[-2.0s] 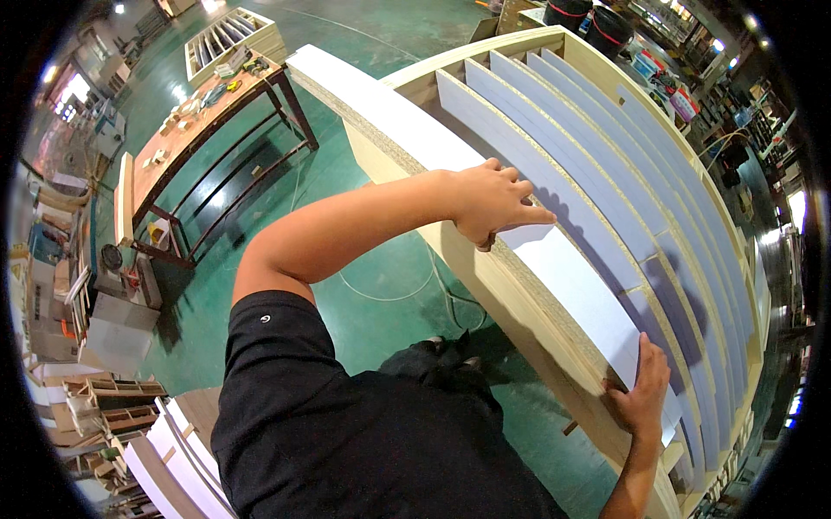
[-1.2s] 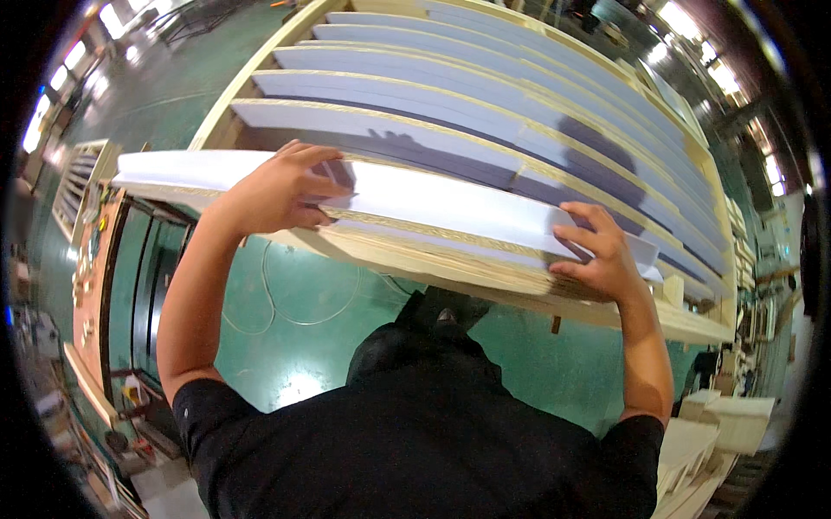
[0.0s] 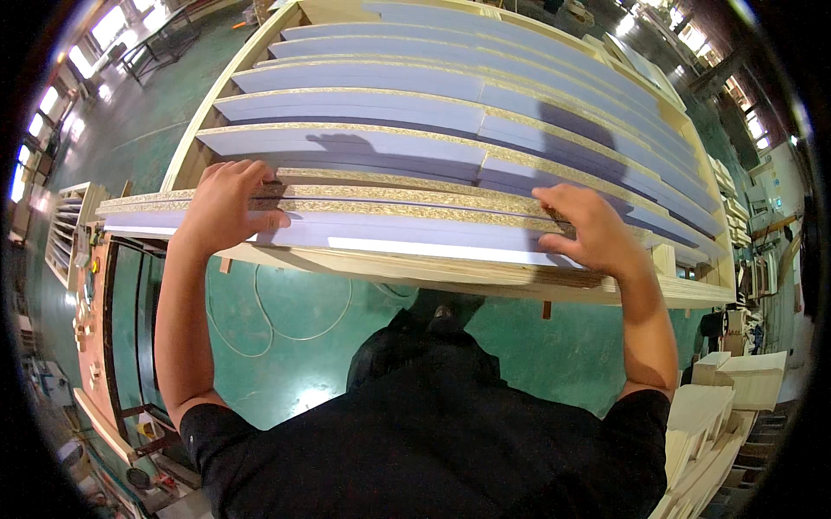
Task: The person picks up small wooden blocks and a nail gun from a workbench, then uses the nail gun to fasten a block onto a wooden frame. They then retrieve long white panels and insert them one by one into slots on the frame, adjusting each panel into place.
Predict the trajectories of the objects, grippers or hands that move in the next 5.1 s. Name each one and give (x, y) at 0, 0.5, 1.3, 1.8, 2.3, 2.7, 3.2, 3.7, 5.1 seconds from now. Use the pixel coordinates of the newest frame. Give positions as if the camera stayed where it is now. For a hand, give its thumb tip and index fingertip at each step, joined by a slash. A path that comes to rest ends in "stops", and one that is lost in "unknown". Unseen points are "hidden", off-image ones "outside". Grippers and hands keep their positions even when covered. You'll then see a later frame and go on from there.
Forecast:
left hand: (266, 219)/(267, 179) (284, 223)/(277, 180) (280, 234)/(281, 176) (275, 235)/(288, 191) (271, 232)/(274, 190) (278, 228)/(275, 190) (271, 234)/(278, 190) (258, 223)/(243, 194) (258, 225)/(228, 198)
right hand: (529, 243)/(548, 209) (524, 253)/(535, 210) (519, 251)/(533, 212) (527, 248)/(541, 211) (534, 243)/(551, 210) (539, 241)/(558, 211) (552, 248)/(565, 211) (546, 243)/(552, 211) (538, 245)/(554, 219)

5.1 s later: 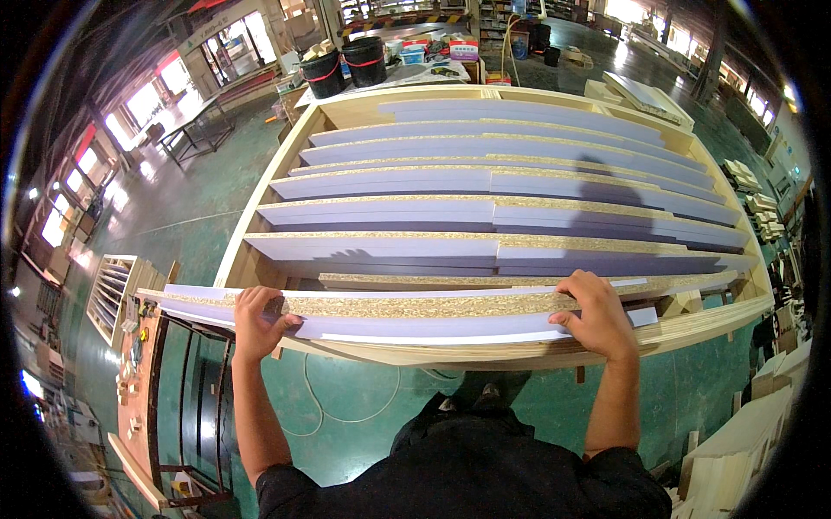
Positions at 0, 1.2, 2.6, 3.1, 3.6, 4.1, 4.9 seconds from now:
bundle of long white chipboard panels: (415, 311) (417, 311) (571, 133) (556, 163) (559, 162) (551, 160) (573, 165)
left hand: (305, 322)/(278, 298) (296, 320)/(282, 296) (487, 127)/(479, 114) (500, 166)/(494, 150) (498, 168)/(499, 152) (476, 160)/(478, 150) (470, 168)/(475, 157)
right hand: (550, 320)/(562, 293) (549, 322)/(570, 292) (653, 152)/(653, 142) (636, 172)/(638, 168) (638, 176)/(636, 167) (631, 173)/(629, 167) (648, 175)/(641, 170)

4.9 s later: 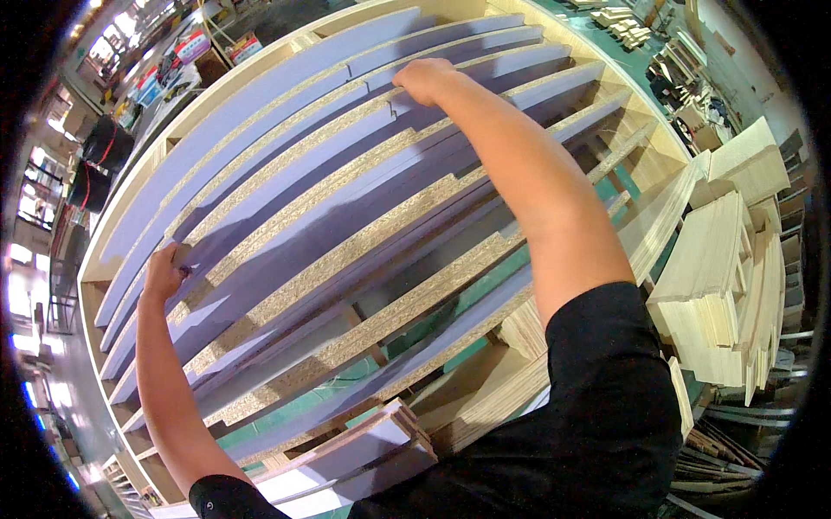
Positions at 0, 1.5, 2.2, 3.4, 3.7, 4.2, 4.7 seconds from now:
bundle of long white chipboard panels: (283, 169) (282, 160) (281, 156) (292, 156) (271, 174) (275, 158) (226, 187)
left hand: (188, 273)/(184, 254) (183, 276)/(176, 257) (185, 276)/(179, 258) (187, 274)/(181, 256) (187, 267)/(186, 257) (198, 258)/(197, 246) (235, 404)/(215, 356)
right hand: (416, 89)/(402, 86) (439, 68)/(431, 71) (439, 67)/(428, 66) (444, 71)/(433, 68) (390, 111)/(354, 89) (398, 98)/(382, 88) (336, 341)/(281, 308)

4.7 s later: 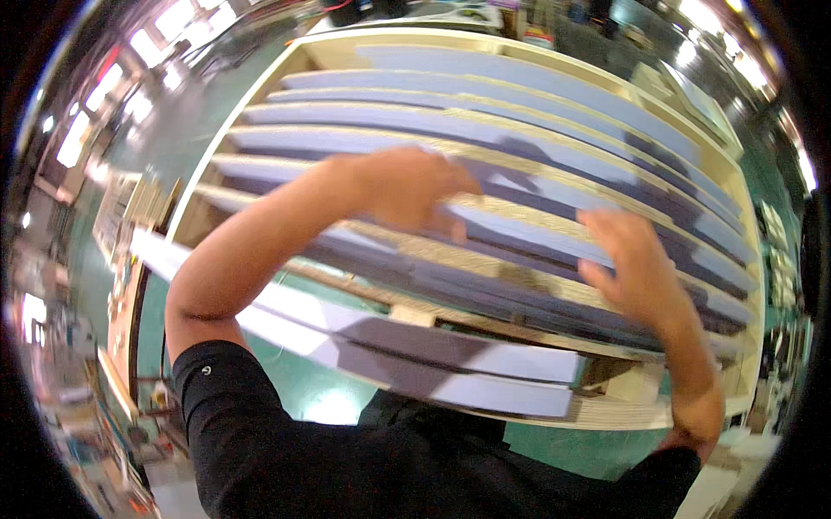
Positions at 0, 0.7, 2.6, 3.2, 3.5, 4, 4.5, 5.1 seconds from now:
bundle of long white chipboard panels: (364, 363) (295, 291) (342, 325) (387, 339) (398, 342) (346, 322) (354, 299) (406, 349)
left hand: (459, 237)/(473, 194) (264, 317)/(269, 266) (250, 308)/(240, 281) (244, 302)/(237, 279) (242, 300)/(237, 278) (246, 296)/(246, 281) (252, 305)/(250, 279) (237, 301)/(233, 284)
right hand: (593, 274)/(590, 224) (481, 384)/(489, 330) (489, 392)/(523, 357) (597, 382)/(602, 358) (665, 387)/(669, 371) (634, 391)/(641, 364) (689, 370)/(694, 354) (603, 390)/(618, 342)

